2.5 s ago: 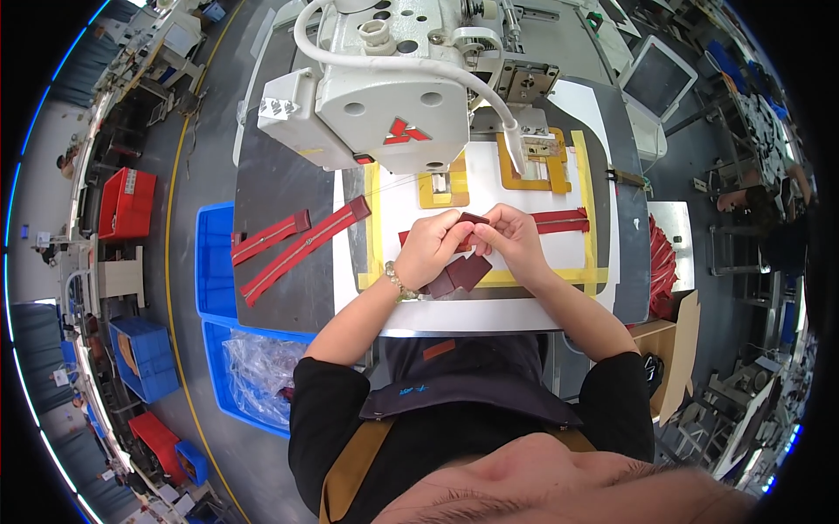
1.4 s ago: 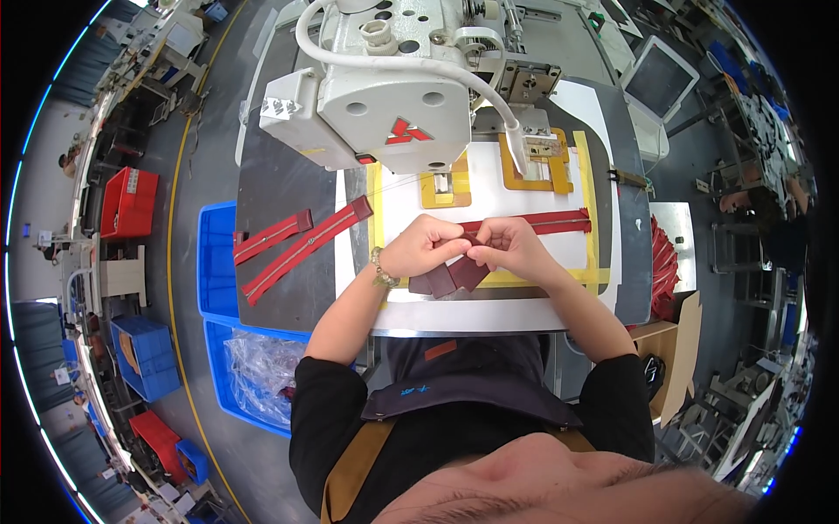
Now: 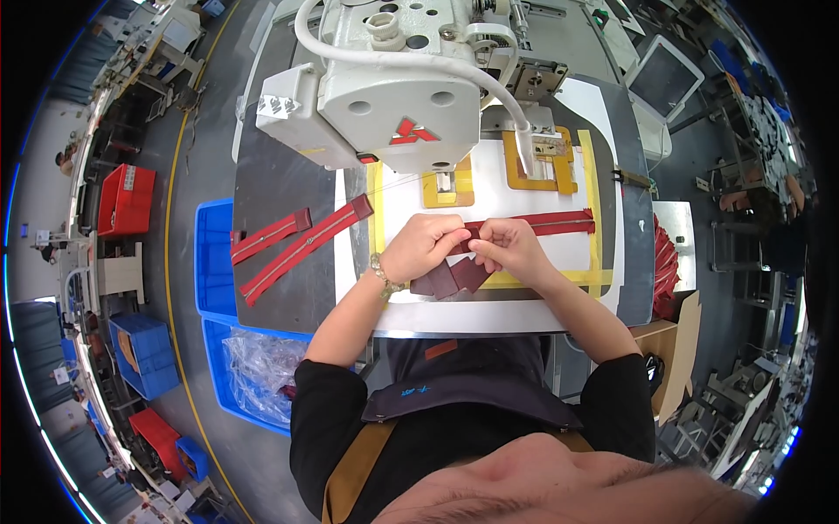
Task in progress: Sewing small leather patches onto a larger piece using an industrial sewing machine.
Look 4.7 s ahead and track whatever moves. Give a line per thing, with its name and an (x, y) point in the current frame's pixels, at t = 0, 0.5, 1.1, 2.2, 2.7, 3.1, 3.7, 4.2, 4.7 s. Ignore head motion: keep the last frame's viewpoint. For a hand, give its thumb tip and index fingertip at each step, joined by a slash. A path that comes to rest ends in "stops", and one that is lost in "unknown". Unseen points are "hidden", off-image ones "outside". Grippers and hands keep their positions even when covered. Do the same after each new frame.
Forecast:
maroon leather patch: (472, 236) (449, 188) (446, 184) stops
red zipper: (531, 224) (531, 224) (531, 224) (531, 224) (531, 224) (531, 224) (497, 222) (524, 182) (522, 178)
left hand: (466, 232)/(455, 241) (440, 205)/(433, 205) (446, 210)/(445, 176) (430, 204)/(423, 189) (423, 211)/(421, 201) (434, 239)/(435, 217) (437, 234)/(439, 229) (477, 250)/(474, 204) (483, 251)/(473, 198)
right hand: (471, 245)/(480, 253) (457, 186)/(465, 197) (452, 174)/(462, 185) (482, 210)/(463, 188) (481, 207)/(460, 193) (488, 201)/(477, 183) (561, 236)/(562, 225) (584, 190)/(579, 180) (585, 190)/(575, 177)

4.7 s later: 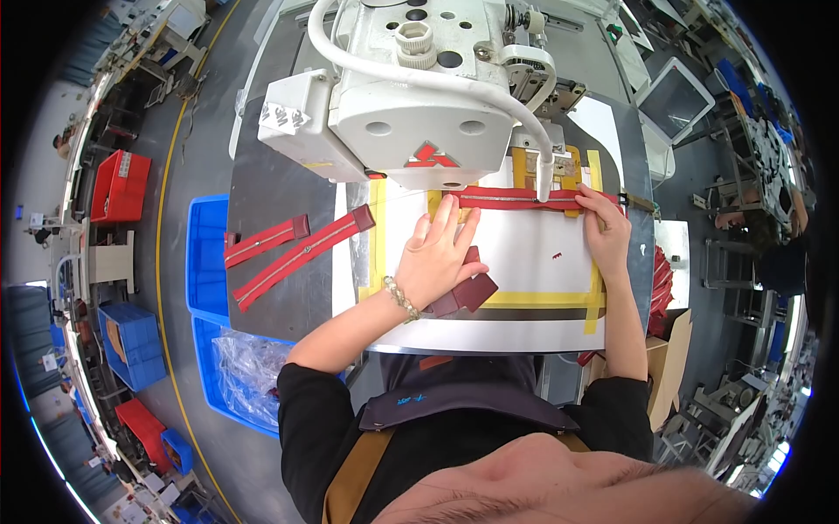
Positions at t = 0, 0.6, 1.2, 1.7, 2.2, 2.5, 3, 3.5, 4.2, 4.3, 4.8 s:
red zipper: (531, 199) (554, 200) (580, 200) (607, 206) hidden hidden hidden (597, 190) (577, 192) (577, 193) (580, 199)
left hand: (482, 266)/(476, 213) (463, 262)/(464, 230) (476, 281)/(475, 243) (475, 286)/(477, 242) (476, 287)/(472, 244) (475, 291)/(473, 248) (475, 291)/(476, 249) (476, 294)/(477, 259) (476, 295)/(477, 259) (476, 294)/(477, 259) (463, 284)/(475, 253)
right hand: (588, 210)/(580, 196) (494, 182)/(487, 155) (518, 223)/(501, 209) (526, 230)/(502, 216) (520, 232)/(509, 219) (521, 229)/(508, 211) (524, 234)/(511, 214) (519, 230)/(497, 210) (514, 232)/(497, 212) (513, 232)/(496, 212) (513, 239)/(496, 221)

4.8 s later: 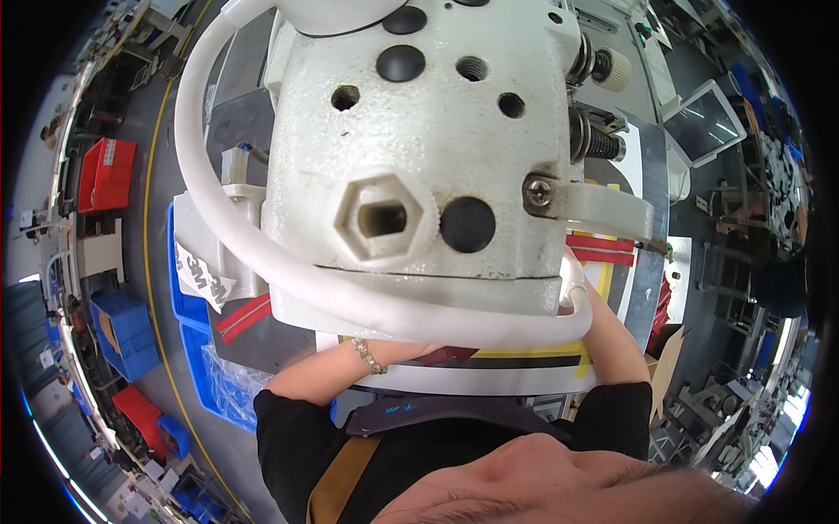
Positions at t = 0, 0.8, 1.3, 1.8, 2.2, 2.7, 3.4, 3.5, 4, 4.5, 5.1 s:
red zipper: (593, 249) (590, 248) (590, 248) (590, 250) (601, 251) (590, 248) (591, 246) (588, 248) (588, 247) (582, 247) (547, 239)
left hand: (454, 322)/(469, 291) (463, 337)/(472, 287) (456, 324)/(465, 282) (468, 335)/(469, 295) (465, 321)/(460, 283) (430, 272)/(434, 251) (424, 269)/(429, 254) (422, 271)/(424, 256) (426, 269)/(430, 255) (429, 270)/(443, 247) (432, 261)/(445, 238)
right hand: (511, 274)/(494, 251) (511, 273)/(494, 250) (517, 269)/(497, 245) (513, 267)/(497, 244) (481, 281)/(476, 260) (483, 268)/(479, 253) (482, 271)/(476, 261) (481, 271)/(476, 262) (480, 271)/(476, 261) (472, 272)/(466, 253) (462, 264)/(457, 240)

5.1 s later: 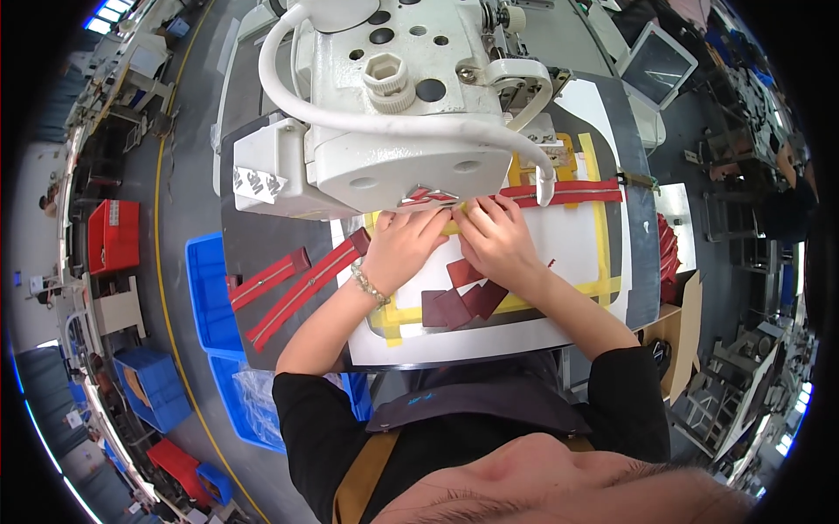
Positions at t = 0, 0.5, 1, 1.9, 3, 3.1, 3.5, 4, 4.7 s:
left hand: (441, 239)/(448, 214) (435, 237)/(428, 209) (433, 238)/(437, 210) (433, 235)/(437, 209) (425, 233)/(423, 202) (423, 228)/(413, 198) (427, 229)/(416, 205) (422, 227)/(409, 206) (438, 250)/(405, 201)
right hand: (468, 233)/(458, 210) (468, 231)/(459, 209) (470, 232)/(460, 210) (470, 230)/(458, 210) (479, 229)/(469, 219) (478, 227)/(469, 218) (478, 227)/(468, 215) (471, 224)/(465, 212) (472, 244)/(471, 234)

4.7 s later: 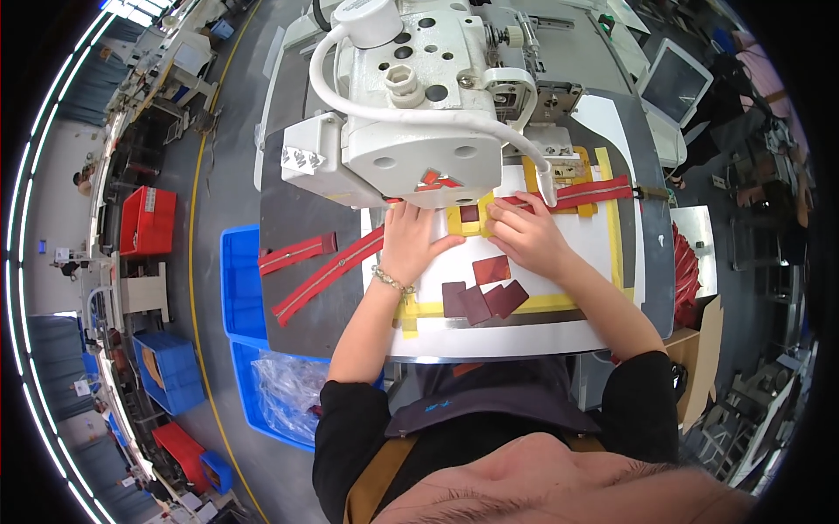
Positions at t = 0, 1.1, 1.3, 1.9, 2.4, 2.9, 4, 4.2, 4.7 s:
maroon leather patch: (469, 212) (469, 212) (469, 212) (472, 213) (470, 210) (522, 219) (407, 285) (413, 286) (411, 260)
red zipper: (558, 196) (555, 191) (551, 189) (538, 186) (537, 199) (588, 221) (358, 375) (377, 350) (358, 328)
left hand: (464, 242)/(436, 196) (461, 241)/(437, 204) (460, 241)/(440, 204) (459, 241)/(449, 211) (460, 241)/(452, 209) (465, 242)/(454, 225) (390, 252)/(396, 222) (404, 270)/(412, 259) (419, 246)/(424, 252)
right hand: (495, 239)/(494, 228) (501, 199)/(515, 183) (496, 205)/(504, 200) (503, 203)/(509, 201) (472, 202)/(480, 202) (528, 232)/(537, 228) (397, 382)/(367, 335) (406, 392)/(376, 344) (409, 382)/(384, 340)

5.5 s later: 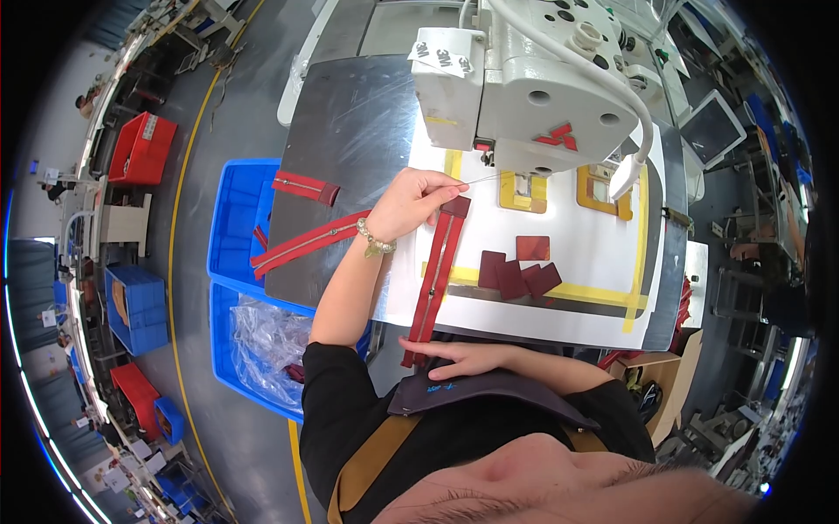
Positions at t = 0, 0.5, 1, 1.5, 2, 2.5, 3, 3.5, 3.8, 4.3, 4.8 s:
maroon leather patch: (456, 206) (439, 193) stops
red zipper: (434, 279) (429, 270) (452, 268) (465, 289) stops
maroon leather patch with red underside: (532, 248) (532, 248) (532, 248) (531, 240) (548, 326) (538, 349) (547, 301) (543, 295) (541, 294) stops
left hand: (455, 190)/(466, 190) (436, 177)/(442, 179) (461, 206)/(465, 180) (523, 248)/(528, 226) (542, 338)/(548, 314) (528, 356)/(539, 339) (537, 308)/(535, 301) (535, 296)/(526, 295) (534, 293)/(525, 293) stops

